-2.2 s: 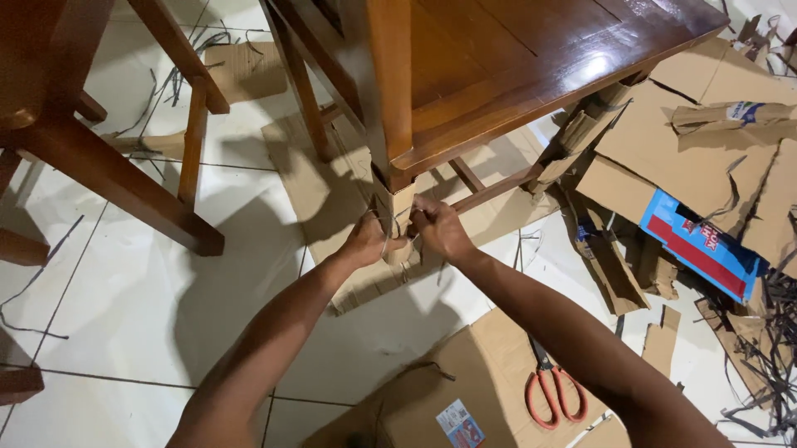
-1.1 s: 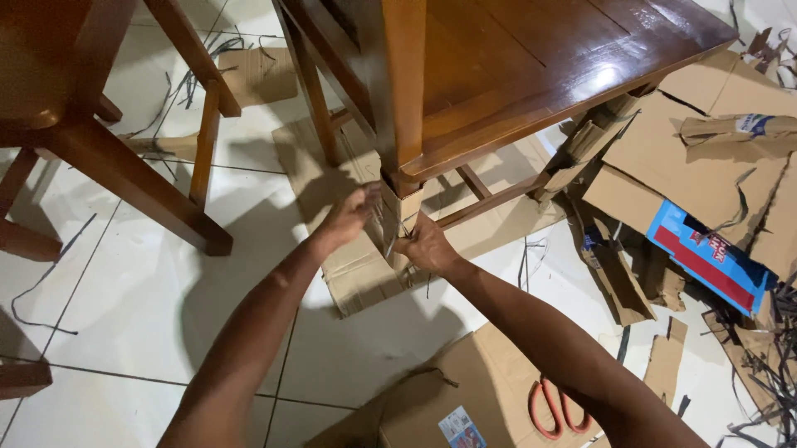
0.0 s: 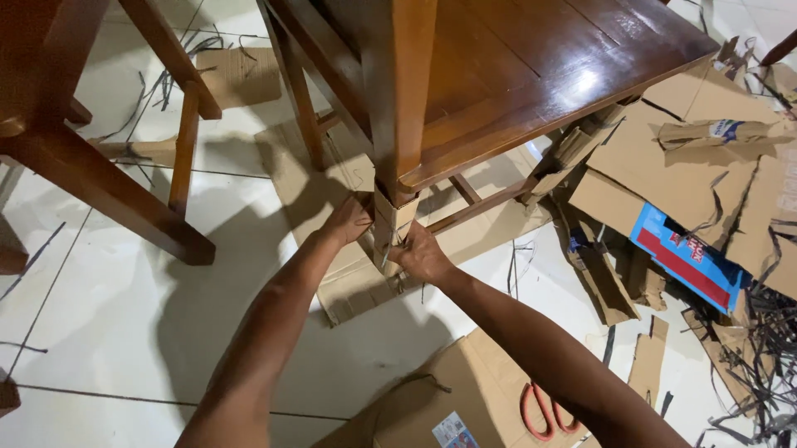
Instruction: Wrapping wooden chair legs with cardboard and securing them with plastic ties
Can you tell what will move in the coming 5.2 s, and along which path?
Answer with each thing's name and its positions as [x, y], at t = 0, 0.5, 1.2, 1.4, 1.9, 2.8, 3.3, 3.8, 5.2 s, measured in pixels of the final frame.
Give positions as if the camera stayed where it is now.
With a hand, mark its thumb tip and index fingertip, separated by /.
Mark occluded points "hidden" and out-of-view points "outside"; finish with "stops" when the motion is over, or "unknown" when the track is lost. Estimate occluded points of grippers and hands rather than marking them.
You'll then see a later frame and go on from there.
dark plastic tie string: [391, 234] [383, 237] [388, 230] [394, 239] [399, 262] [389, 274] [384, 282] [382, 287] [388, 260]
left hand: [388, 203]/[389, 200] [364, 227]/[362, 216] [404, 243]/[372, 233] [393, 243]/[369, 240] [405, 241]/[393, 269] [403, 246]/[384, 268] [399, 257]/[384, 260] [402, 253]/[385, 260] [388, 269]/[388, 273]
right hand: [384, 248]/[383, 229] [383, 249]/[394, 239] [401, 259]/[406, 241] [421, 253]/[419, 247] [404, 280]/[401, 289] [388, 291]/[382, 298] [384, 298]/[377, 303] [384, 296]/[380, 298] [382, 255]/[385, 258]

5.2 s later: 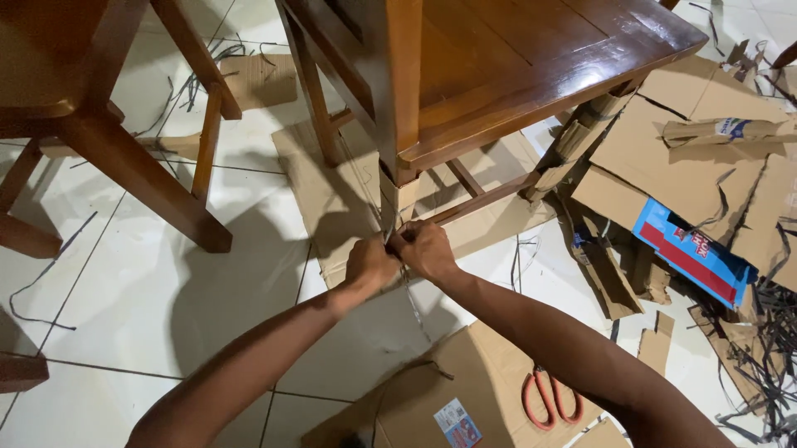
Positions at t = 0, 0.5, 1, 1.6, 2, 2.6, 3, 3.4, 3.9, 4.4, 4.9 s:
dark plastic tie string: [395, 246] [395, 244] [395, 236] [397, 237] [403, 236] [393, 234] [394, 236] [395, 235] [393, 228] [391, 231] [393, 242]
left hand: [395, 254]/[395, 259] [400, 250]/[397, 257] [379, 227]/[380, 228] [378, 198]/[381, 205] [388, 237]/[391, 217] [398, 244]/[405, 227] [399, 241]/[379, 205] [398, 240]/[386, 236] [367, 226]/[370, 226] [359, 235]/[362, 245] [387, 257]/[397, 261]
right hand: [389, 241]/[392, 245] [388, 244]/[392, 248] [402, 249]/[404, 245] [423, 245]/[412, 247] [423, 238]/[417, 246] [425, 222]/[421, 223] [416, 236]/[412, 237] [419, 238]/[417, 246] [418, 240]/[421, 250] [424, 228]/[426, 234] [414, 242]/[415, 251]

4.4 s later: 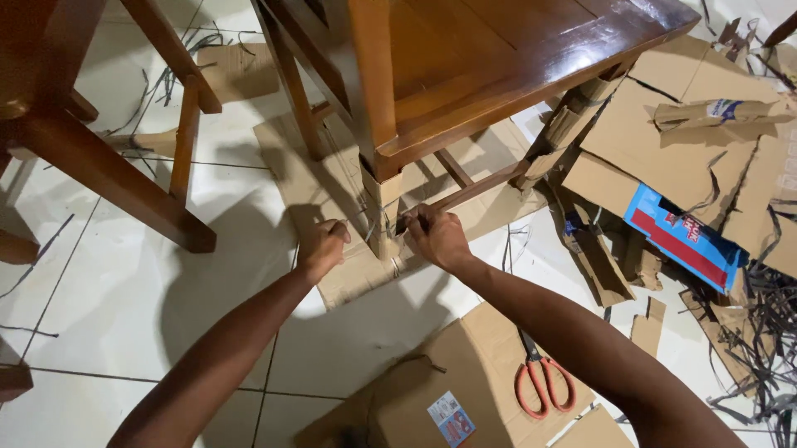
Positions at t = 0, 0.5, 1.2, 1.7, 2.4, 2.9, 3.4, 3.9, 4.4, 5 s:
left hand: [346, 231]/[350, 241] [374, 255]/[385, 257] [396, 243]/[398, 252] [390, 259]/[390, 258] [381, 258]/[384, 247] [382, 273]/[377, 281] [368, 253]/[366, 258] [363, 225]/[370, 240] [375, 233]/[375, 241] [373, 252]/[376, 240]
right hand: [412, 223]/[415, 229] [402, 238]/[403, 247] [399, 264]/[393, 272] [384, 241]/[388, 245] [393, 253]/[390, 254] [380, 244]/[385, 247] [383, 257]/[380, 250] [384, 249]/[383, 250] [389, 244]/[383, 248] [378, 247]/[378, 245]

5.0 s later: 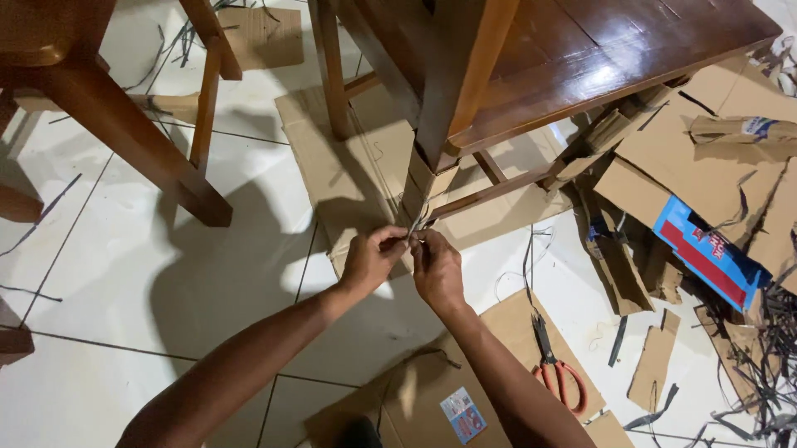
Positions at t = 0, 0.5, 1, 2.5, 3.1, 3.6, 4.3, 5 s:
left hand: [405, 245]/[409, 232] [398, 213]/[392, 218] [398, 216]/[394, 218] [403, 232]/[402, 242] [406, 231]/[407, 237] [406, 232]/[406, 239] [408, 245]/[396, 257] [405, 233]/[406, 232]
right hand: [414, 241]/[413, 238] [429, 236]/[429, 234] [425, 242]/[422, 243] [434, 243]/[430, 238] [421, 242]/[418, 231] [421, 232]/[421, 228] [416, 237]/[415, 227] [416, 232]/[413, 230]

